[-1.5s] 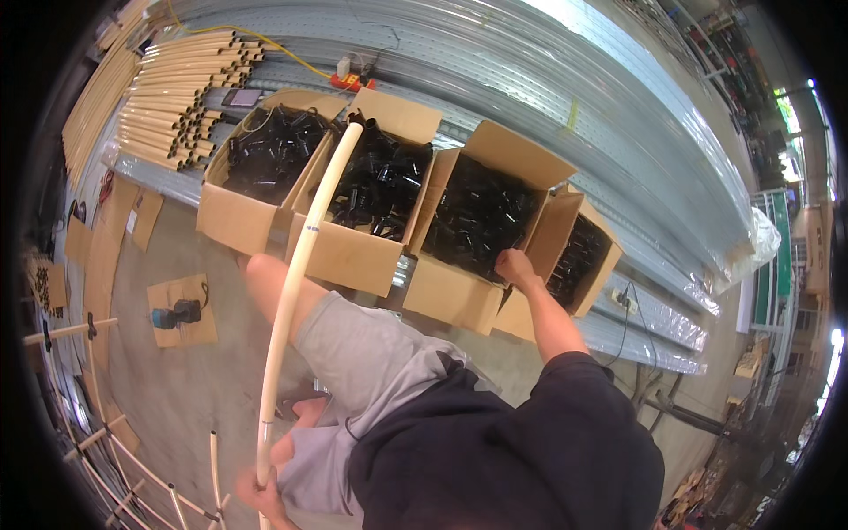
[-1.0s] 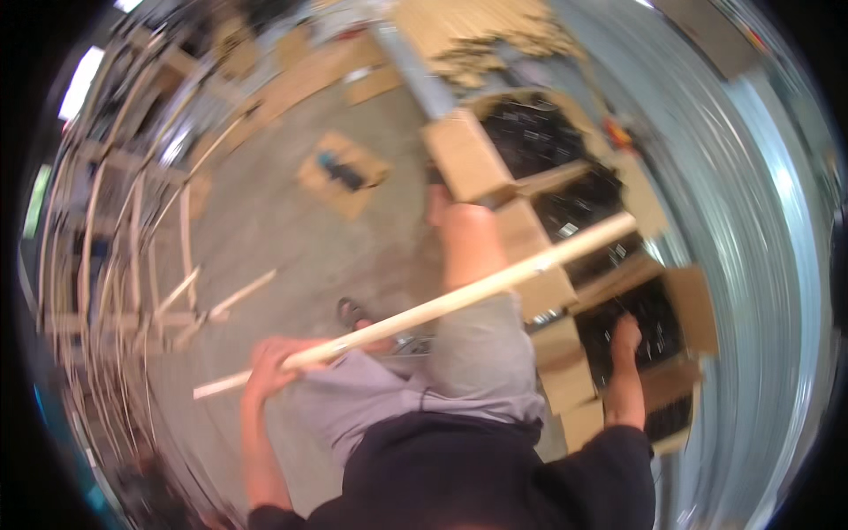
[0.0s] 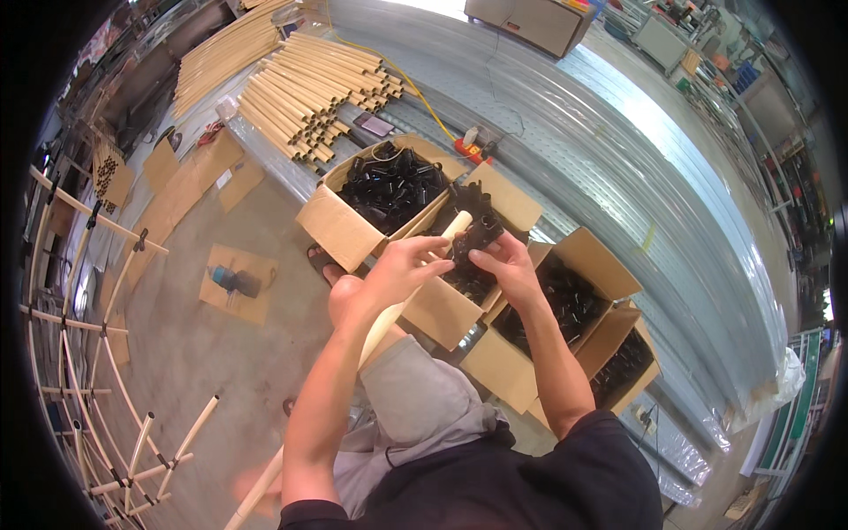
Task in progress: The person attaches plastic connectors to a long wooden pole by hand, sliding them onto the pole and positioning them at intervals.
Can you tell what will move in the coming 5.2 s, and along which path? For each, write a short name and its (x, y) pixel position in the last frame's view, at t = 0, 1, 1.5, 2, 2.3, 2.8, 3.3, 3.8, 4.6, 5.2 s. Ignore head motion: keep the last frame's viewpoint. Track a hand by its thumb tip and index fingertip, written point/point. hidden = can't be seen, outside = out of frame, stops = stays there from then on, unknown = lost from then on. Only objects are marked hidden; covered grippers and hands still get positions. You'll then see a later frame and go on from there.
long beige pole: (370, 343) (370, 343) (370, 343) (379, 313) (381, 313) (385, 311) (391, 305) (394, 302) (398, 301) (399, 293)
black plastic connector: (474, 244) (472, 195) (479, 202) (487, 208) (489, 213) (488, 215) (489, 217) (489, 217) (495, 213) (495, 206)
left hand: (446, 263)/(448, 241) (451, 208)/(455, 188) (457, 215)/(459, 193) (467, 241)/(460, 211) (473, 241)/(464, 211) (474, 212)/(466, 219) (476, 208)/(461, 217) (475, 208)/(461, 218) (476, 207)/(476, 214) (477, 198)/(474, 210)
right hand: (472, 254)/(473, 225) (467, 209)/(470, 190) (472, 213)/(477, 202) (478, 216)/(480, 205) (478, 222)/(480, 208) (478, 226)/(480, 210) (474, 227)/(481, 208) (474, 225)/(481, 205) (486, 222)/(491, 205) (486, 216)/(490, 197)

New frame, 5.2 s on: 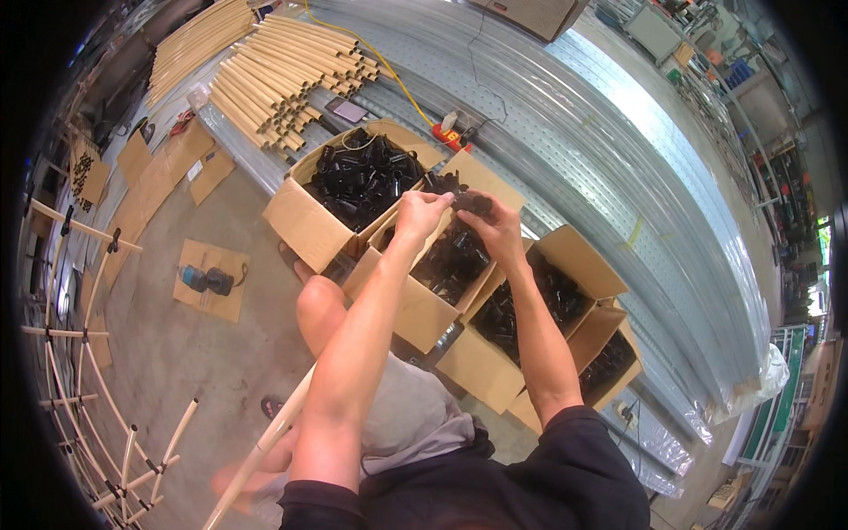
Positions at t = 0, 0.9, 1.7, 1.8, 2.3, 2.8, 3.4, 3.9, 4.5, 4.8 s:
long beige pole: (359, 318) (358, 319) (362, 316) (361, 318) (363, 316) (363, 319) (365, 322) (357, 330) (350, 344) (311, 395)
black plastic connector: (472, 203) (469, 205) (475, 207) (473, 207) (474, 206) (478, 211) (479, 223) (470, 228) (459, 228) (481, 217)
left hand: (452, 194)/(449, 206) (448, 195)/(448, 207) (474, 201)/(454, 213) (473, 199)/(453, 214) (471, 193)/(456, 210) (471, 198)/(459, 217) (474, 208)/(453, 230) (465, 214)/(447, 239) (431, 260)/(428, 220) (442, 244)/(436, 238)
right hand: (462, 214)/(466, 193) (458, 214)/(464, 198) (460, 213)/(465, 200) (457, 213)/(462, 200) (461, 216)/(465, 198) (464, 222)/(469, 206) (464, 230)/(469, 217) (453, 235)/(458, 222) (448, 238)/(455, 220) (471, 224)/(478, 210)

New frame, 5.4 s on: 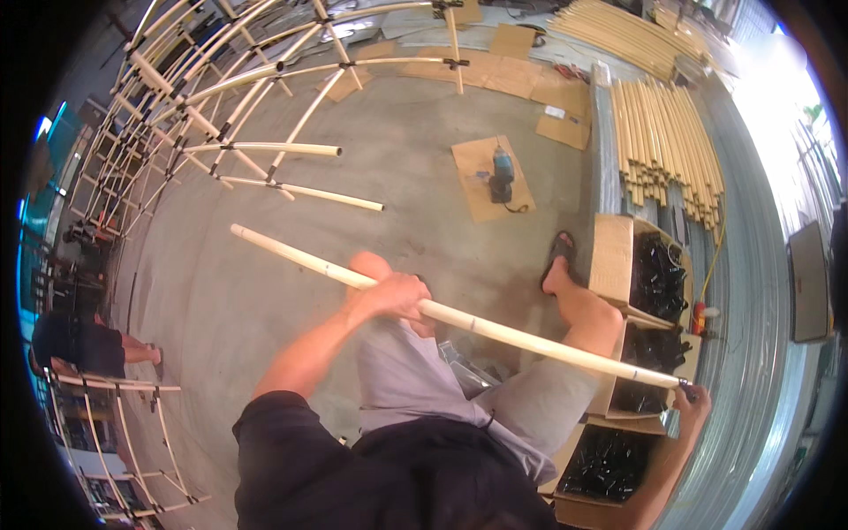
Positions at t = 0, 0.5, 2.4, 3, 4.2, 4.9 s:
long beige pole: (464, 321) (509, 316) (495, 308) (498, 309) (511, 319) (498, 301)
black plastic connector: (688, 391) (529, 331) (513, 327) (518, 324) (467, 297) (451, 278)
left hand: (423, 322)/(417, 310) (489, 319)/(489, 308) (502, 337)/(525, 323) (495, 321)/(524, 327) (447, 305)/(474, 307) (456, 301)/(457, 282)
right hand: (680, 388)/(684, 390) (516, 332)/(535, 329) (537, 297)/(549, 306) (549, 296)/(549, 298) (578, 308)/(588, 320) (510, 306)/(518, 306)

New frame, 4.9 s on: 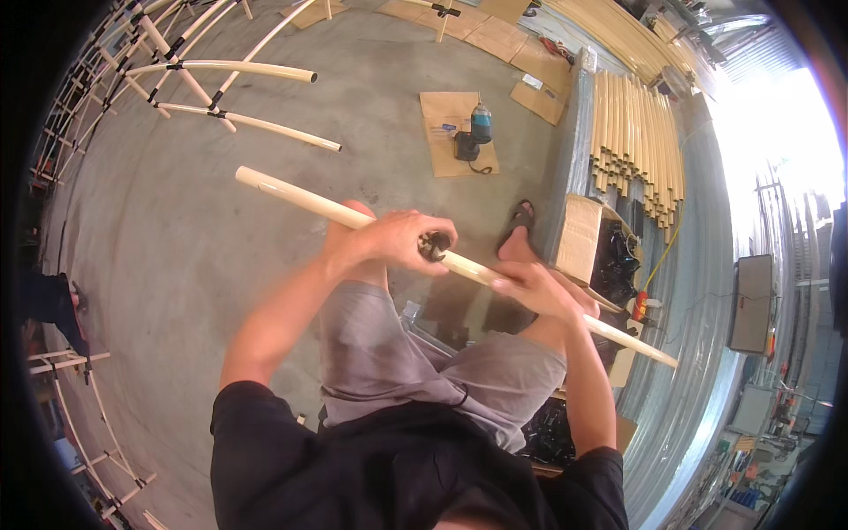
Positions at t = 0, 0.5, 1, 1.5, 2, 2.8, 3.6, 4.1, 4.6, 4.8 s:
long beige pole: (477, 273) (464, 268) (459, 270) (462, 268) (461, 268) (464, 268) (462, 264) (463, 272) stops
black plastic connector: (433, 245) (418, 228) (406, 216) (414, 220) (411, 222) (406, 230) stops
left hand: (439, 272)/(437, 249) (429, 240)/(411, 232) (418, 224)/(398, 221) (425, 231)/(414, 220) (424, 231)/(411, 222) (394, 255)/(409, 233) (423, 214)/(413, 228) (397, 244)/(416, 234) (403, 232)/(415, 228) (409, 229)/(417, 226)
right hand: (492, 281)/(495, 280) (469, 277)/(473, 274) (465, 282)/(474, 262) (468, 283)/(475, 264) (465, 280)/(473, 263) (467, 282)/(471, 263) (427, 255)/(432, 236) (407, 259)/(425, 206) (406, 258)/(422, 206) (400, 257)/(419, 205)

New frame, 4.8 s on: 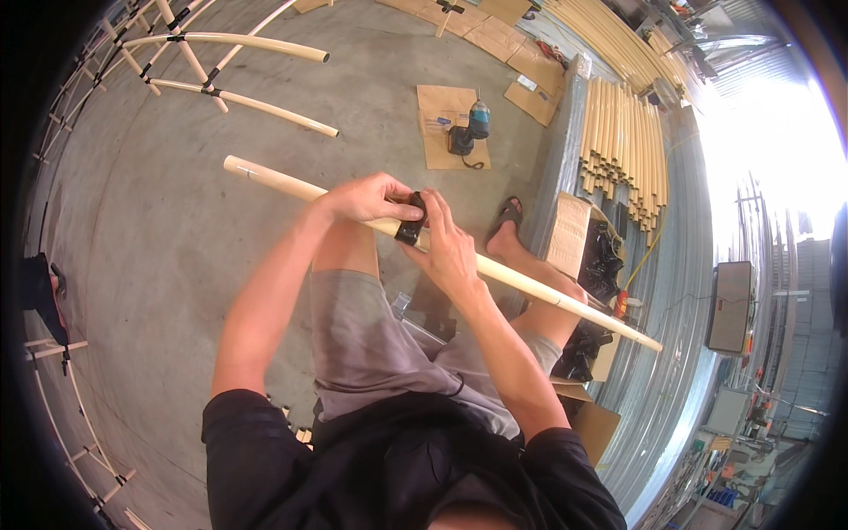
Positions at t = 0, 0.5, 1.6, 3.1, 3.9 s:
left hand: (418, 214)/(423, 213) (424, 208)/(421, 213) (432, 200)/(423, 206) (420, 198)/(414, 206) (418, 195)/(419, 204)
right hand: (404, 243)/(429, 191) (424, 233)/(425, 214) (422, 227)/(426, 218) (412, 233)/(420, 226) (410, 234)/(413, 219)

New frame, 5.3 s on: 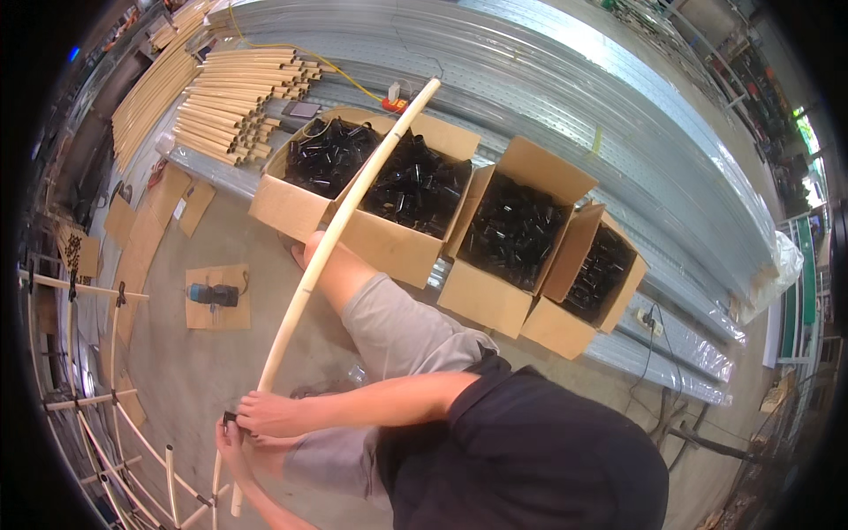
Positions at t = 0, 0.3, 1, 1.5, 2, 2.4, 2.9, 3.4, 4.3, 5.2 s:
long beige pole: (309, 281) (308, 281) (349, 262) (372, 262) (365, 257) (373, 257) (356, 254) (373, 248) (380, 271) (361, 267)
black plastic connector: (235, 424) (237, 444) (241, 473) (291, 478) hidden hidden hidden hidden hidden hidden
left hand: (232, 422)/(238, 422) (244, 435)/(242, 442) (250, 455)/(234, 453) (340, 367)/(319, 352) (325, 361)/(317, 363) (328, 356)/(319, 363) (315, 374)/(297, 376) (329, 349)/(313, 357) (332, 352)/(322, 356) (322, 360)/(312, 370)
right hand: (259, 430)/(253, 422) (390, 287)/(388, 281) (602, 278)/(600, 284) (486, 140)/(482, 134) (463, 137)/(462, 135) (486, 141)/(485, 140) (514, 147)/(517, 149) (475, 145)/(472, 143) (498, 145)/(502, 146) (591, 266)/(599, 265)

